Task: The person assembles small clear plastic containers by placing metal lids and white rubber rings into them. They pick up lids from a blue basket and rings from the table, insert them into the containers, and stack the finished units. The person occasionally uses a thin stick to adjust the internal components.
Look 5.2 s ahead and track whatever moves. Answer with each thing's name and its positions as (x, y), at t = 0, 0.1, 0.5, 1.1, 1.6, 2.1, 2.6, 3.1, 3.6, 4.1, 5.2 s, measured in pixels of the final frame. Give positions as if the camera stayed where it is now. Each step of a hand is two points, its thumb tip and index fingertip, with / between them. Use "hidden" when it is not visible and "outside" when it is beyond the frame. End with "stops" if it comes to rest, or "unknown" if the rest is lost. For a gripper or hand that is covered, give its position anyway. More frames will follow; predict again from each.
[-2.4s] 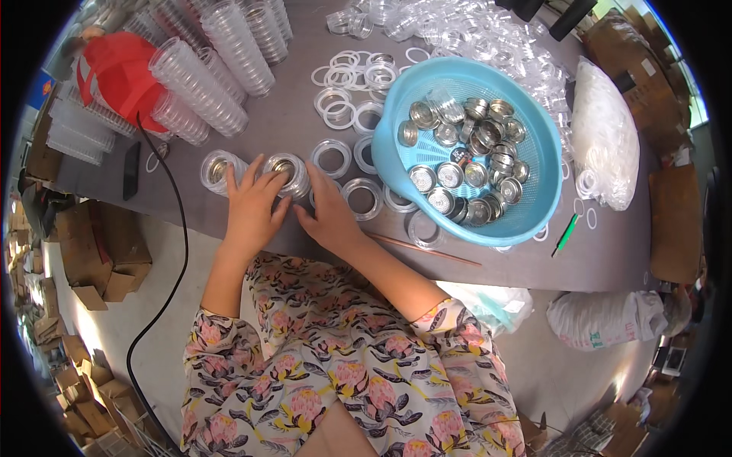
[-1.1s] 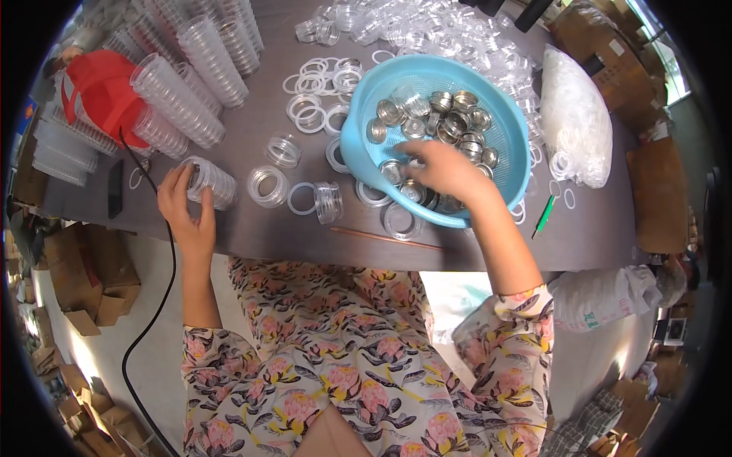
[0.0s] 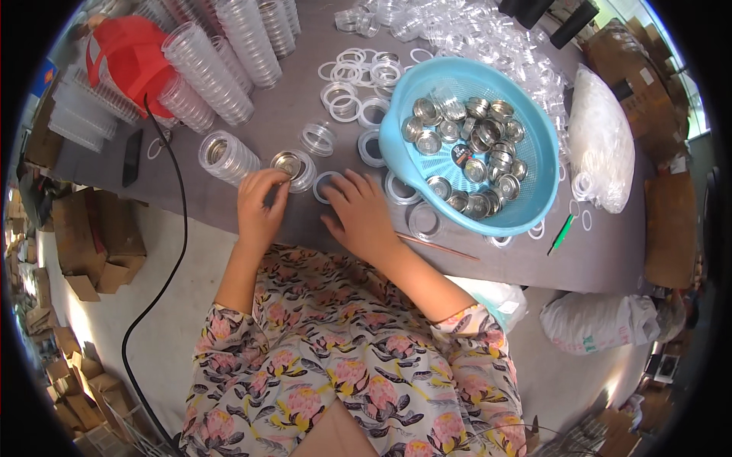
clear round plastic container: (294, 170) (295, 170) (294, 171) (267, 157) (213, 150) (211, 147) (211, 147) (211, 147) (211, 147) hidden hidden
clear round plastic container: hidden hidden (350, 191) (293, 178) (291, 184) (291, 184) (291, 184) (290, 182) (290, 184) (204, 143) (204, 143)
round metal lid insert: (287, 167) (288, 165) (292, 169) (267, 155) (211, 150) (210, 148) (210, 148) (210, 148) (210, 148) hidden hidden
round metal lid insert: (428, 143) (428, 143) (428, 143) (428, 143) (428, 143) (434, 142) (293, 209) (289, 182) (288, 183) (204, 141) (203, 141)
left hand: (286, 187)/(284, 179) (288, 182)/(285, 173) (295, 190)/(295, 171) (263, 179)/(262, 167) (216, 162)/(211, 141) (254, 190)/(252, 171) (285, 222)/(286, 204) (291, 197)/(290, 184) (288, 201)/(289, 190) (208, 159)/(206, 143) (208, 163)/(208, 146)
right hand: (331, 216)/(325, 187) (345, 227)/(340, 198) (345, 219)/(355, 189) (300, 198)/(311, 152) (433, 146)/(434, 125) (443, 149)/(435, 140) (308, 219)/(305, 207) (301, 233)/(299, 204) (294, 220)/(315, 180) (306, 236)/(305, 203) (414, 134)/(419, 130)

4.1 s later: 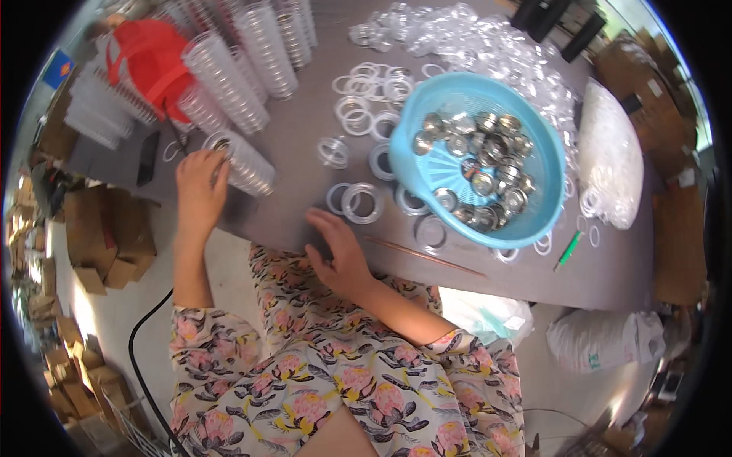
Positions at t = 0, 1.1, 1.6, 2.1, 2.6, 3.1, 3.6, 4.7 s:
clear round plastic container: (361, 203) (361, 203) (363, 204) (313, 211) (312, 209) (304, 201) (217, 144) (215, 143)
clear round plastic container: (334, 152) (334, 152) (334, 152) (334, 152) (334, 152) (334, 152) (334, 152) (315, 206)
round metal lid insert: hidden (426, 140) (453, 154) (330, 214) (313, 209) (301, 199) (216, 143) (214, 143)
left hand: (225, 165)/(224, 150) (225, 169)/(226, 153) (346, 230)/(357, 215) (290, 206)/(287, 190) (306, 232)/(313, 210) (297, 219)/(298, 208) (228, 165)/(223, 149) (315, 223)/(289, 192)
right hand: (316, 245)/(317, 213) (424, 150)/(430, 146) (434, 171)/(442, 159) (334, 229)/(338, 220) (332, 225)/(328, 199) (319, 233)/(337, 190) (360, 227)/(364, 189) (467, 186)/(460, 180)

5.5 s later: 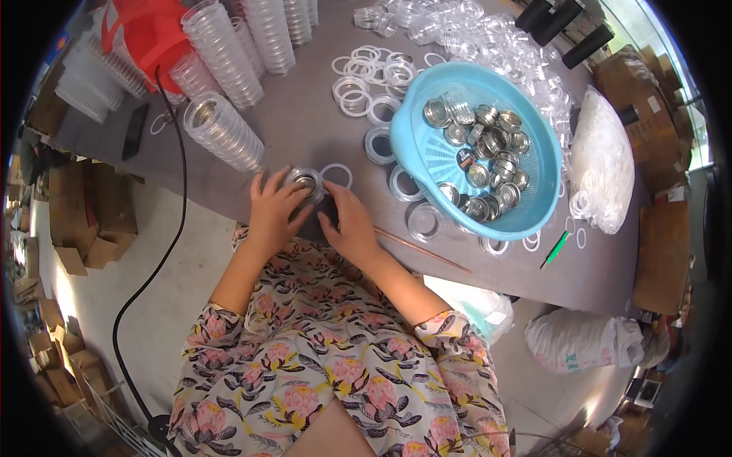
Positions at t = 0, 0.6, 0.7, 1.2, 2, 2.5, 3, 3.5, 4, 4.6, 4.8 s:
clear round plastic container: (304, 185) (293, 185) (290, 190) (267, 202) (299, 191) (300, 191) (303, 196) (312, 208) (302, 207) (314, 209) (317, 211)
round metal lid insert: (303, 185) (294, 187) (290, 190) (266, 202) (299, 192) (300, 191) (304, 197) (312, 208) (301, 209) (315, 210) (318, 212)
white rubber ring: hidden (310, 190) (310, 190) (308, 189) (302, 197) (301, 193) (304, 198) (313, 210) (303, 209) (315, 211) (318, 212)
thin brown stick: (420, 249) (420, 249) (420, 249) (420, 249) (420, 249) (403, 242) (380, 215) (342, 180) (324, 176) (358, 182) (353, 180)
left hand: (304, 204)/(306, 191) (267, 187)/(280, 181) (263, 187)/(282, 180) (245, 195)/(261, 192) (287, 196)/(288, 188) (288, 190)/(286, 184) (314, 218)/(298, 183) (327, 232)/(305, 188) (320, 231)/(321, 217) (326, 236)/(296, 189) (328, 235)/(300, 189)
right hand: (322, 216)/(327, 184) (324, 208)/(334, 176) (321, 207)/(328, 175) (318, 208)/(316, 197) (323, 184)/(315, 185) (385, 237)/(385, 222) (370, 200)/(372, 209) (358, 138)/(358, 186) (341, 151)/(352, 127) (372, 147)/(355, 193) (355, 152)/(347, 200)

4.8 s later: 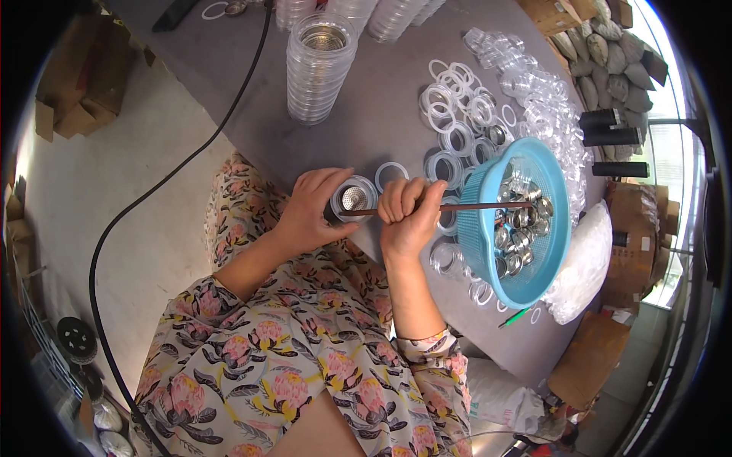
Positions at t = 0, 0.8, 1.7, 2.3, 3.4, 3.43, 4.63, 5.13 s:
stack of clear containers with metal inserts: (318, 70) (318, 70) (318, 70) (318, 70) (301, 65) (301, 64) (314, 55) (328, 57)
clear round plastic container: (355, 199) (354, 201) (352, 197) (349, 176) hidden hidden hidden hidden
round metal lid insert: (355, 200) (353, 201) (353, 197) (350, 173) hidden hidden hidden hidden
white rubber ring: (355, 200) (354, 202) (352, 198) (349, 175) hidden hidden hidden hidden
thin brown stick: (440, 208) (438, 221) (401, 219) (462, 221) (408, 197) (410, 197) (401, 182) (433, 165)
left hand: (354, 228)/(351, 169) (360, 226)/(356, 171) (359, 223)/(350, 165) (318, 163)/(353, 157) (323, 117)/(288, 65) (320, 115)/(288, 67) (323, 105)/(307, 64) (327, 109)/(315, 64)
right hand: (448, 179)/(410, 214) (426, 185)/(391, 227) (373, 209)/(375, 198) (415, 215)/(402, 197) (377, 209)/(368, 199) (377, 210)/(368, 200) (374, 198)/(394, 174) (311, 122)/(368, 82)

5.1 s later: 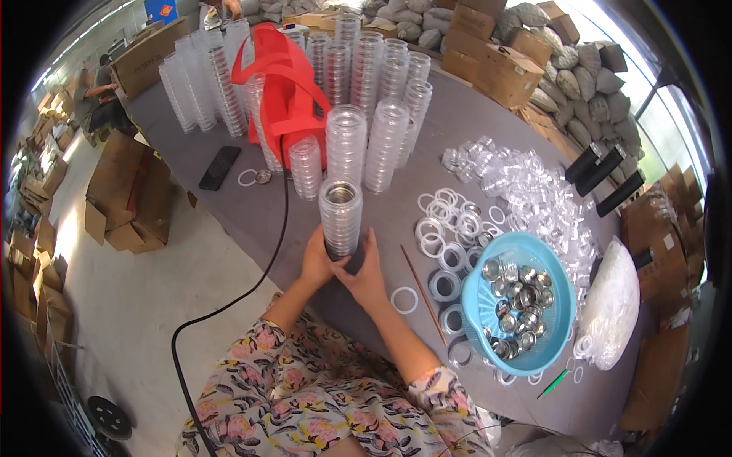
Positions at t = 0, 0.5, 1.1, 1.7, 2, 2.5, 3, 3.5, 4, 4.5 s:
stack of clear containers with metal inserts: (341, 217) (348, 225) (362, 227) (397, 172) (455, 73) (417, 81) (409, 84) (402, 92) (396, 87) (388, 87)
left hand: (349, 258)/(333, 224) (338, 265)/(325, 229) (357, 237)/(361, 208) (386, 182)/(398, 141) (458, 59)/(464, 29) (418, 64)/(421, 44) (407, 66)/(410, 47) (404, 64)/(418, 43) (400, 58)/(411, 39) (392, 56)/(402, 37)
right hand: (336, 271)/(373, 233) (336, 257)/(362, 227) (340, 264)/(364, 233) (370, 228)/(410, 188) (426, 130)/(465, 97) (396, 124)/(426, 98) (389, 127)/(416, 98) (380, 145)/(402, 140) (376, 140)/(397, 132) (377, 148)/(398, 138)

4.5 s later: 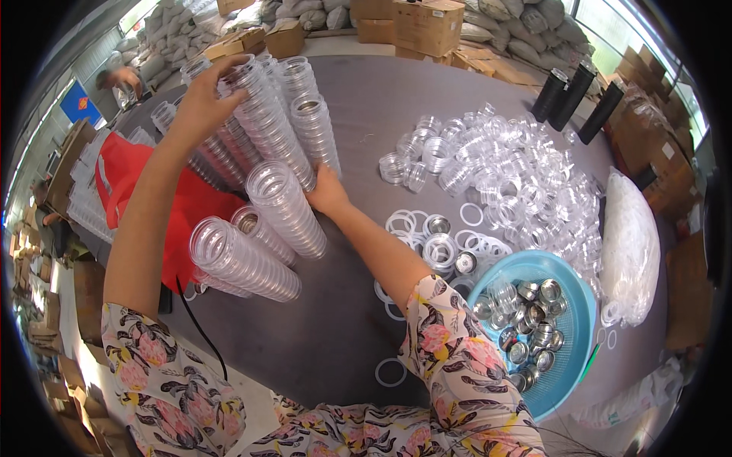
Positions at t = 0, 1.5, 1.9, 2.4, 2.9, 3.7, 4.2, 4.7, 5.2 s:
blue plastic basket: (532, 335) (532, 335) (519, 365) (526, 328) (516, 356) stops
short stack of empty clear containers: (222, 282) (222, 282) (222, 282) (222, 282) (226, 269) (353, 408) (371, 405) stops
left hand: (243, 93)/(246, 59) (244, 322)/(211, 303) (450, 385)/(444, 357) (249, 306)/(216, 303) (261, 280)/(232, 268) (375, 385)/(347, 361) (362, 397)/(320, 377) (465, 379)/(464, 366) (438, 369)/(455, 347)
right hand: (297, 194)/(317, 167) (390, 339)/(377, 293) (492, 337)/(500, 295) (584, 359)/(569, 353) (586, 421)/(585, 409) (332, 407)/(355, 388) (388, 437)/(397, 418) (467, 451)/(469, 448) (477, 370)/(480, 362)

